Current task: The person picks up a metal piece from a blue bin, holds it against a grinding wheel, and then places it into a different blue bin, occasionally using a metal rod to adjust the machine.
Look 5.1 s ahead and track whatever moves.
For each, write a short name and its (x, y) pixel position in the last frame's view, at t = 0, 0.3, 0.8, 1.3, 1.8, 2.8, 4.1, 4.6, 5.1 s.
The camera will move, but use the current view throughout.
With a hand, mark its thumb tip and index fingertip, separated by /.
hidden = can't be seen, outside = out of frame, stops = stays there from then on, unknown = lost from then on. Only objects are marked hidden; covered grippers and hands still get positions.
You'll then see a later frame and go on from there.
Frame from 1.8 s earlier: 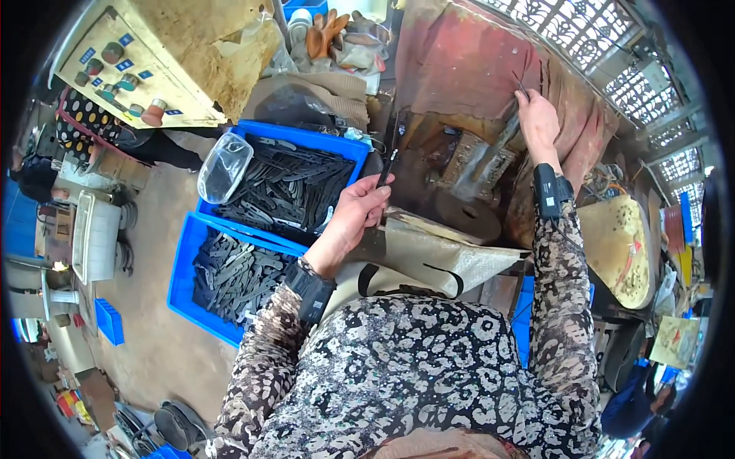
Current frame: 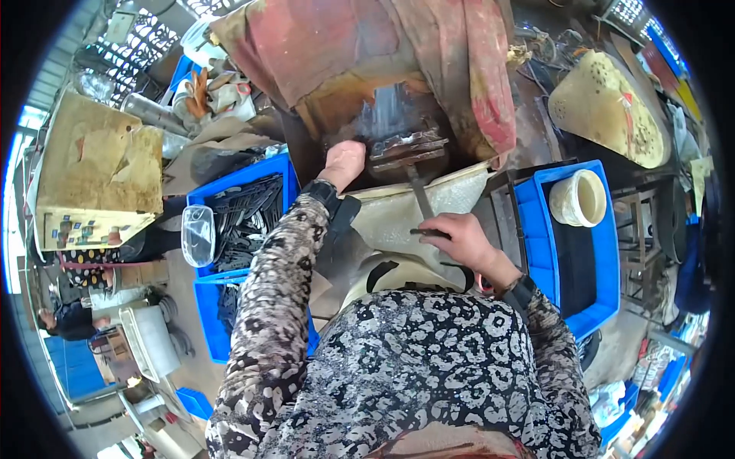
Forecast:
metal clamp fixture with rod lever: (412, 168) (412, 168) (412, 168) (412, 168) (412, 168) (412, 168) (387, 125) (385, 102) (387, 114)
bunch of dark metal blades: (432, 233) (462, 160) (428, 144) (455, 162) (463, 161) (467, 209) (418, 58) (387, 9) (408, 97)
flat metal blade blank: hidden (363, 124) hidden hidden hidden (345, 119) hidden hidden hidden
left hand: (362, 155)/(362, 156) (356, 152)/(352, 157) (387, 186)/(389, 161) (433, 182)/(440, 154) (251, 199)/(253, 189) (333, 143)/(340, 130) (289, 224)/(286, 208) (281, 286)/(274, 276) (298, 268)/(295, 257)
right hand: (433, 235)/(427, 228) (450, 172)/(445, 166) (421, 141)/(418, 135) (448, 163)/(442, 159) (463, 158)/(450, 156) (456, 220)/(451, 204) (405, 65)/(409, 56) (379, 19)/(386, 17) (403, 99)/(404, 86)

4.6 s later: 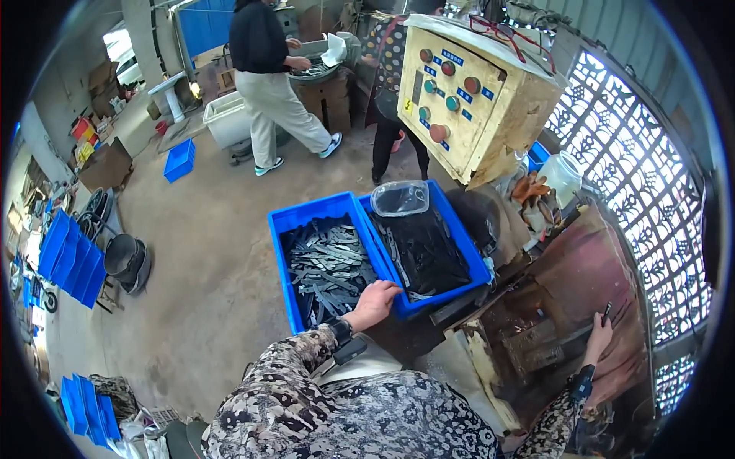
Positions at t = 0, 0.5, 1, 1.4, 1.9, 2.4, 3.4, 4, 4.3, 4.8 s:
bunch of dark metal blades: (605, 316) (558, 356) (547, 364) (541, 354) (536, 361) (536, 373) (544, 355) (595, 306) (597, 299) (602, 313)
left hand: (393, 299)/(402, 292) (421, 316)/(432, 313) (421, 314)/(430, 315) (420, 316)/(427, 317) (405, 321)/(414, 321) (398, 320)/(407, 318) (395, 312)/(406, 311) (403, 313)/(414, 309) (382, 304)/(392, 302) (390, 296)/(402, 294)
right hand: (599, 314)/(599, 317) (557, 354)/(564, 351) (544, 370)/(551, 366) (539, 365)/(545, 360) (534, 369)/(539, 362) (536, 373)/(543, 368) (540, 362)/(547, 356) (593, 304)/(603, 303) (593, 297)/(601, 300) (597, 311)/(600, 317)

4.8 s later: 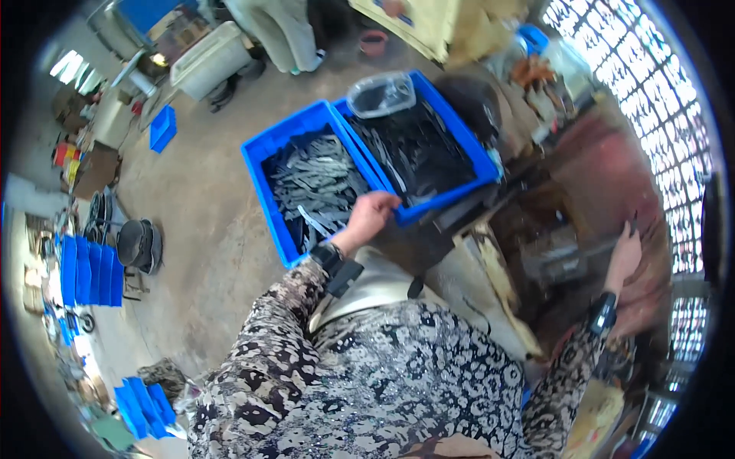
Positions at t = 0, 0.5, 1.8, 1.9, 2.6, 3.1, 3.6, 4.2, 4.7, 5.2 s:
metal clamp fixture with rod lever: (558, 256) (561, 254) (553, 258) (558, 258) (583, 287) (568, 305) (569, 314) (569, 314) (569, 314) (565, 302)
bunch of dark metal blades: (633, 226) (633, 232) (626, 234) (625, 234) (549, 309) (493, 332) (533, 338) (553, 311) (547, 326) (498, 329)
flat metal blade blank: hidden hidden hidden hidden (547, 209) (542, 227) (538, 243) (552, 270) (551, 253) (531, 258)
left hand: (384, 205)/(397, 202) (397, 154)/(402, 150) (407, 163)/(414, 158) (417, 164)/(425, 158) (524, 215)/(532, 215) (520, 238)/(521, 239) (521, 234)/(515, 233) (535, 279)/(534, 274) (530, 249)/(543, 252) (525, 237)/(533, 247)
right hand: (628, 222)/(630, 231) (629, 224)/(632, 234) (623, 232)/(625, 239) (624, 230)/(626, 236) (548, 305)/(558, 303) (493, 334)/(502, 327) (529, 332)/(530, 323) (554, 305)/(560, 298) (538, 320)/(542, 317) (490, 326)/(505, 319)

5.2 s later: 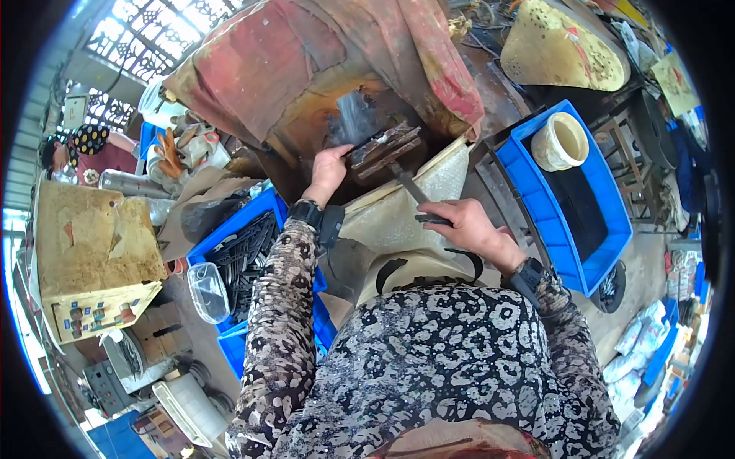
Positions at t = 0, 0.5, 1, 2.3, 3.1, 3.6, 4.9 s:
metal clamp fixture with rod lever: (392, 162) (405, 164) (346, 140) (329, 113) stops
bunch of dark metal blades: (434, 219) (403, 219) (340, 119) hidden (493, 163) (429, 141) (491, 122)
left hand: (341, 157)/(353, 146) (324, 162)/(332, 152) (314, 184)/(311, 172) (308, 182)/(306, 183) (310, 171)/(307, 167) (315, 164)/(317, 162) (483, 110)/(492, 113)
right hand: (429, 229)/(424, 209) (413, 225)/(403, 210) (339, 124)/(346, 107) (352, 134)/(351, 135) (485, 173)/(483, 178) (425, 151)/(426, 158) (505, 138)/(492, 132)

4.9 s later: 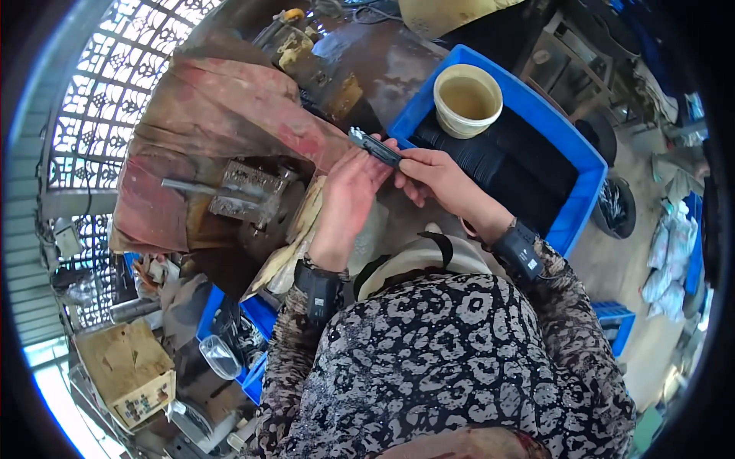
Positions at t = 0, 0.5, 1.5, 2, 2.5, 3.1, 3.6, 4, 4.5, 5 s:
bunch of dark metal blades: (379, 150) (476, 162) (482, 113) (540, 164) (514, 121) (526, 134) (517, 167) hidden hidden hidden
left hand: (356, 149)/(376, 138) (307, 166)/(312, 159) (308, 190)/(308, 184) (311, 190)/(312, 185) (308, 190)/(308, 185) (311, 189)/(312, 187) (311, 190)/(313, 187) (312, 188)/(313, 185) (308, 189)/(310, 186) (305, 192)/(305, 189)
right hand: (403, 164)/(389, 160) (483, 179)/(484, 180) (485, 109)/(490, 109) (542, 171)/(535, 175) (520, 133)/(520, 138) (527, 146)/(529, 158) (514, 173)/(515, 185) (504, 179)/(508, 188) stops

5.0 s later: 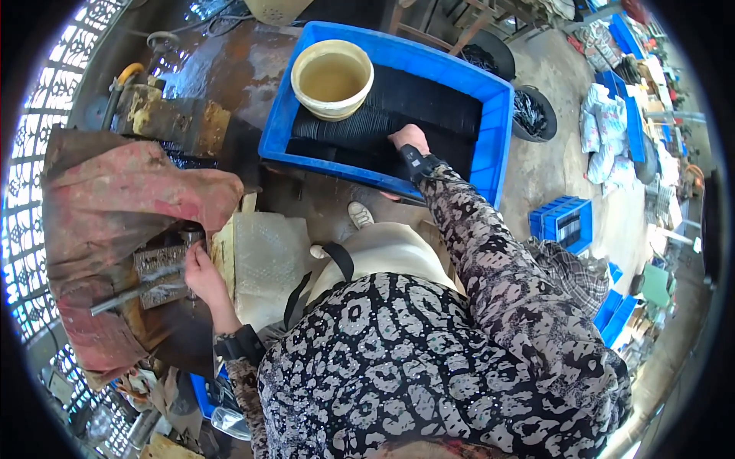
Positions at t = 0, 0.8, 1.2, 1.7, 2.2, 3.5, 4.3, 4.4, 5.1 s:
metal clamp fixture with rod lever: (156, 281) (156, 281) (156, 281) (156, 281) (156, 281) (161, 268) (156, 273) (158, 272) (159, 265)
left hand: (199, 248)/(199, 243) (197, 247)/(197, 243) (196, 248)/(196, 242) (198, 248)/(198, 242) (196, 251)/(194, 247) (238, 392)/(233, 389) (240, 388)/(236, 384) (242, 391)/(238, 388) (287, 412)/(284, 410)
right hand: (392, 136)/(401, 140) (390, 134)/(400, 138) (391, 133)/(402, 137) (398, 126)/(405, 135) (375, 129)/(385, 137) (89, 277)/(89, 256) (92, 289)/(91, 269) (92, 287)/(90, 267) (91, 278)/(88, 256)

